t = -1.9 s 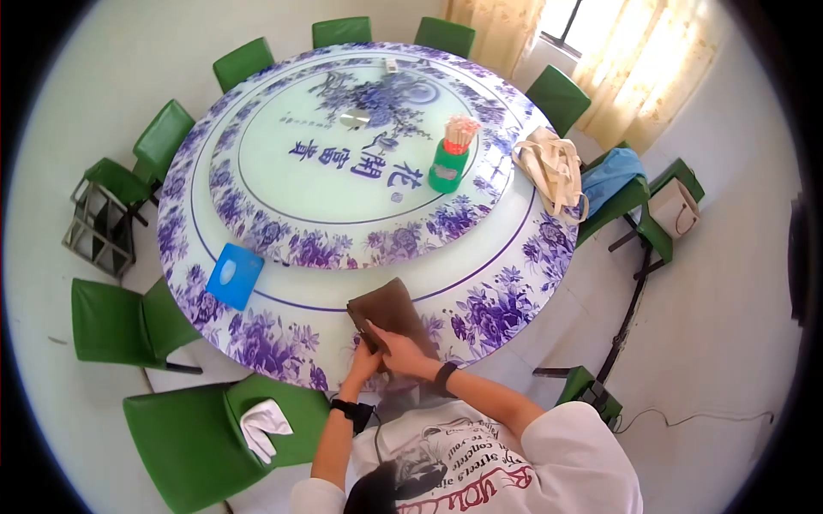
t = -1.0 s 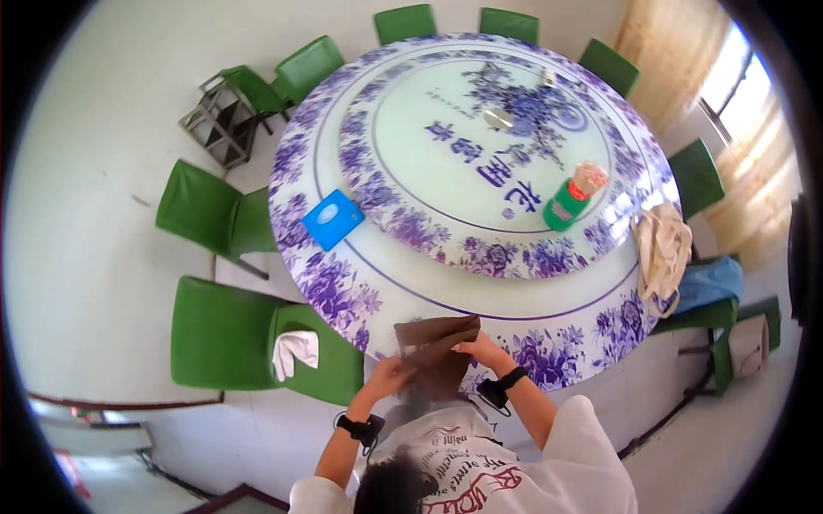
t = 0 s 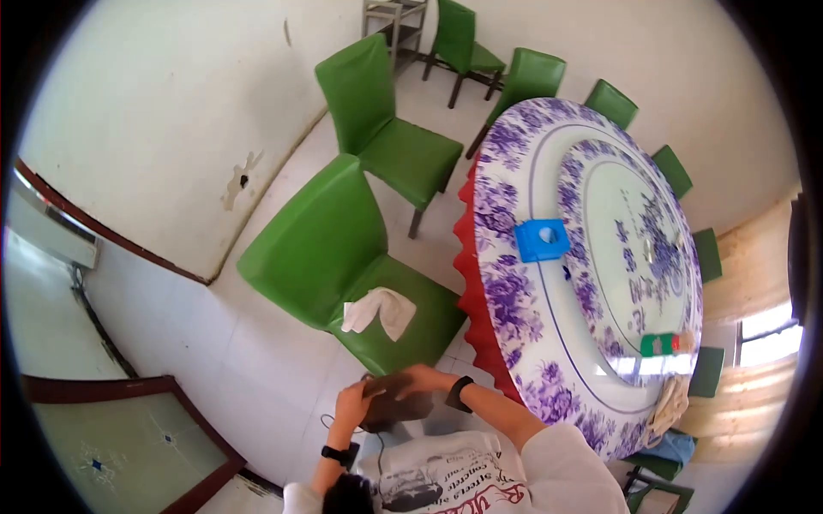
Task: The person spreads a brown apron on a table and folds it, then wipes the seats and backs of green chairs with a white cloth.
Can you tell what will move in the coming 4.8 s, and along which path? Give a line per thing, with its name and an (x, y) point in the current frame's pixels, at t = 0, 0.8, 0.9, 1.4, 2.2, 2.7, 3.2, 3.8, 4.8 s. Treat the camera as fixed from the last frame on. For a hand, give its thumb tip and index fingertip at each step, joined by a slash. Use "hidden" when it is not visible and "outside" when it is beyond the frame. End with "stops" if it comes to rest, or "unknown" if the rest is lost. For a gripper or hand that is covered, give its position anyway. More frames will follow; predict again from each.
brown apron cloth: (393, 400) (385, 390) (390, 377) (373, 311) (379, 303) stops
white cloth: (379, 311) (410, 353) (417, 351) (421, 287) (414, 336) (264, 257) (311, 212) (339, 202) (273, 240)
left hand: (378, 391)/(372, 384) (365, 392)/(360, 390) (367, 378)/(361, 378) (348, 314)/(345, 316) (378, 346)/(375, 344) (247, 321)/(245, 305) (260, 262)/(258, 232) (249, 255)/(268, 225) (272, 213)/(283, 225)
right hand: (401, 397)/(393, 379) (391, 370)/(383, 362) (404, 371)/(393, 364) (401, 278)/(399, 268) (411, 331)/(429, 306) (249, 260)/(240, 240) (306, 203)/(306, 184) (330, 179)/(351, 170) (247, 238)/(260, 249)

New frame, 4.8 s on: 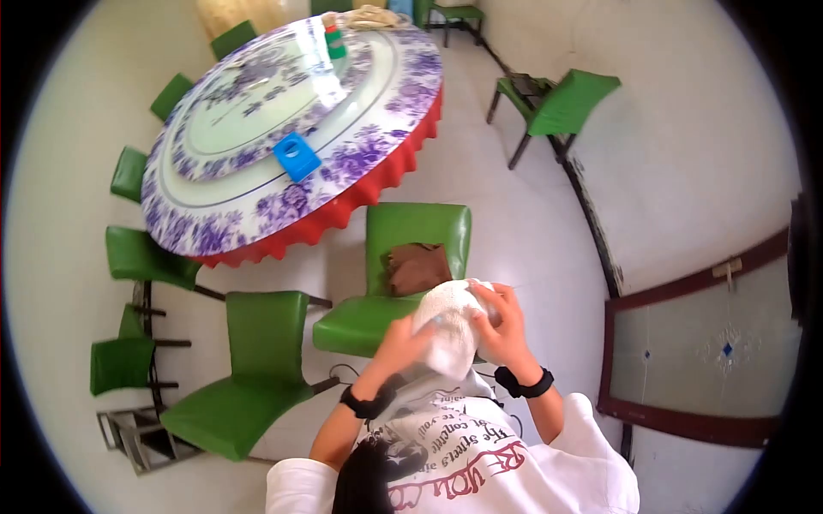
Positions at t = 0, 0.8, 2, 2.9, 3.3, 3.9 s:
white cloth: (450, 324) (339, 330) (381, 328) (447, 340) (455, 320) (449, 315)
left hand: (435, 327)/(435, 316) (309, 319)/(312, 303) (368, 345)/(385, 326) (419, 362)/(437, 340) (446, 325)/(461, 302) (452, 316)/(454, 311)
right hand: (477, 313)/(478, 288) (334, 331)/(346, 313) (392, 346)/(387, 321) (468, 354)/(452, 339) (477, 328)/(471, 312) (474, 312)/(470, 301)

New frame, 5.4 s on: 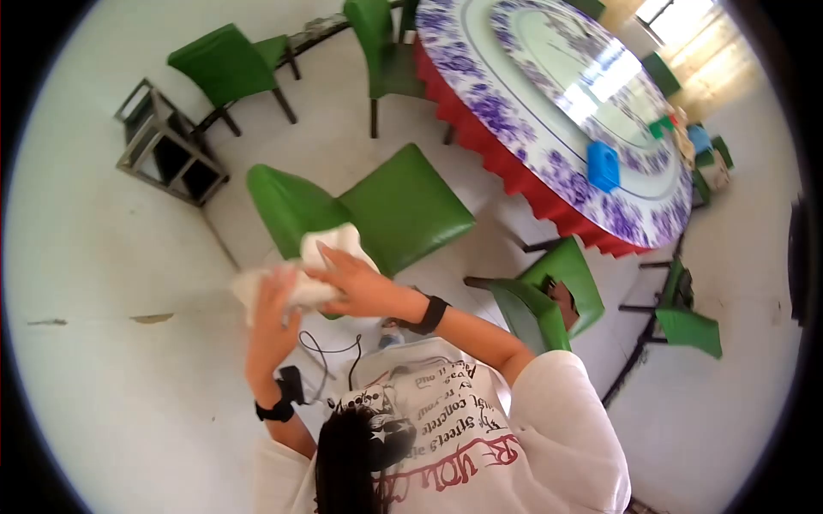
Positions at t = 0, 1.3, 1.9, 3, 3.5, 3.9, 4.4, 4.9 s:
white cloth: (312, 267) (271, 162) (312, 239) (271, 181) (308, 179) (351, 213) (341, 260) (378, 260)
left hand: (296, 319)/(298, 281) (267, 162)/(265, 148) (340, 295)/(360, 267) (247, 174)/(261, 163) (281, 171)/(295, 162) (328, 193)/(336, 194) (291, 230)/(316, 241) (366, 260)/(370, 260)
right hand: (336, 309)/(313, 273) (263, 177)/(265, 174) (342, 291)/(342, 277) (259, 211)/(283, 191) (295, 183)/(306, 171) (333, 201)/(343, 205) (328, 271)/(332, 262) (387, 269)/(389, 268)

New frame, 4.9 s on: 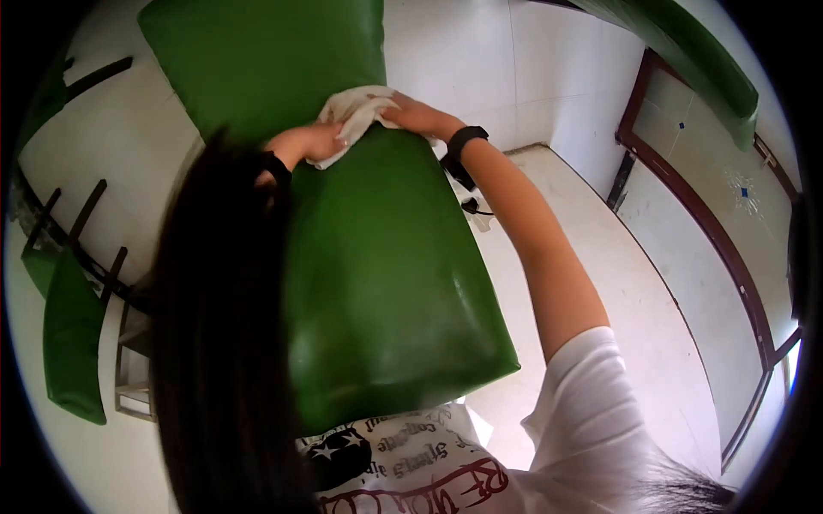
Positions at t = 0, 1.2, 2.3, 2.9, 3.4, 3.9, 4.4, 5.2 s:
white cloth: (351, 118) (419, 293) (626, 25) hidden hidden outside outside outside
green chair: (354, 193) (282, 203) outside outside (624, 9) stops
left hand: (347, 146)/(346, 131) (211, 371)/(195, 333) (129, 152)/(160, 125) (177, 108)/(186, 95) (65, 112)/(101, 34) outside outside outside
right hand: (377, 114)/(370, 99) (470, 343)/(475, 297) (678, 140)/(653, 116) unknown

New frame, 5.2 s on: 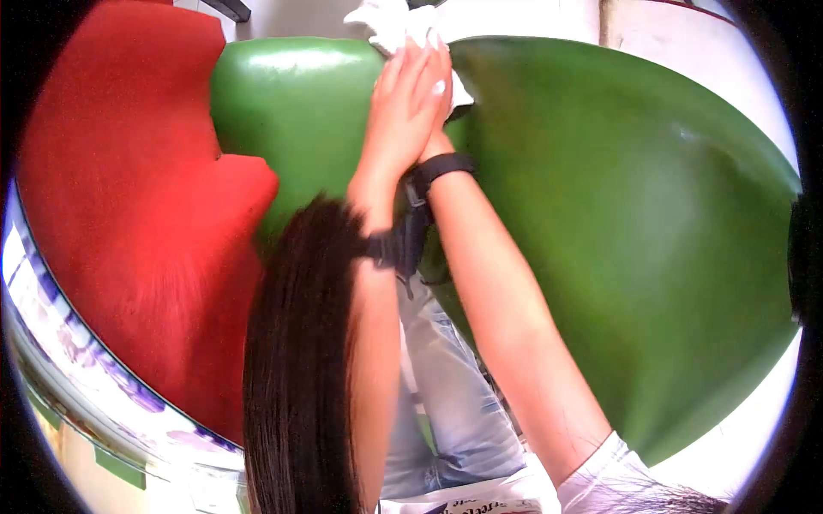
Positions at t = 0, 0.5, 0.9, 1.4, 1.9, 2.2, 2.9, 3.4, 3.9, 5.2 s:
white cloth: (401, 32) (346, 21) outside outside outside hidden outside (585, 7) hidden (495, 187)
left hand: (433, 92)/(422, 56) (385, 51)/(350, 24) outside outside outside unknown
right hand: (407, 52)/(411, 39) (375, 75)/(373, 53) outside (485, 20)/(475, 2) (571, 11)/outside (654, 52)/(647, 32) (583, 48)/(571, 19) (651, 65)/(647, 34) (709, 127)/(708, 95) (625, 139)/(541, 134)

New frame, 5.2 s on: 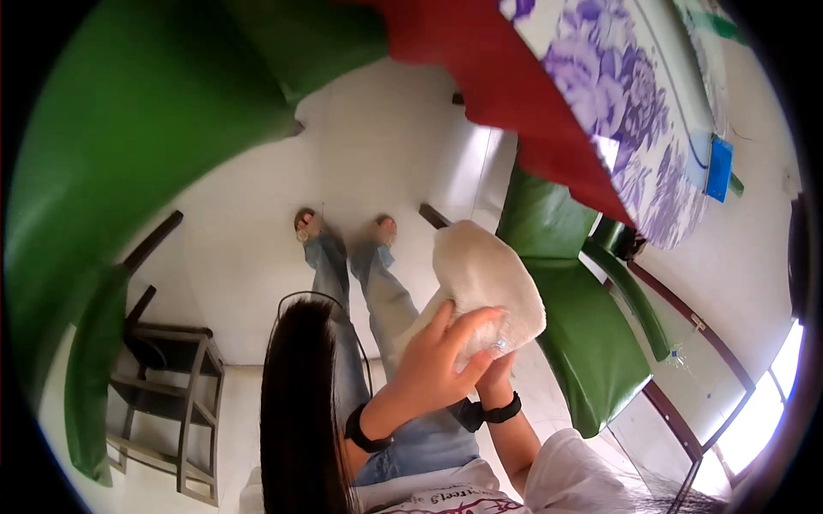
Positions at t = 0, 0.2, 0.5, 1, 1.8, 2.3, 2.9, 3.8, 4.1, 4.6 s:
white cloth: (482, 289) (404, 243) (266, 237) (56, 122) (345, 43) (267, 17) (284, 31) (309, 54) (319, 42) (310, 19)
left hand: (485, 348)/(488, 311) (427, 331)/(421, 275) (361, 368)/(271, 277) (198, 427)/(68, 298) (372, 107)/(354, 47) (319, 62)/(291, 30) (435, 21)/outside (322, 118)/(309, 94) (381, 83)/(361, 55) (366, 73)/(344, 45)
right hand: (507, 328)/(481, 301) (442, 302)/(438, 271) (403, 206)/(441, 141) (35, 166)/(73, 102) (296, 130)/(299, 96) (269, 89)/(266, 64) (379, 30)/(383, 9) (305, 87)/(305, 62) (353, 64)/(352, 44) (338, 45)/(336, 40)

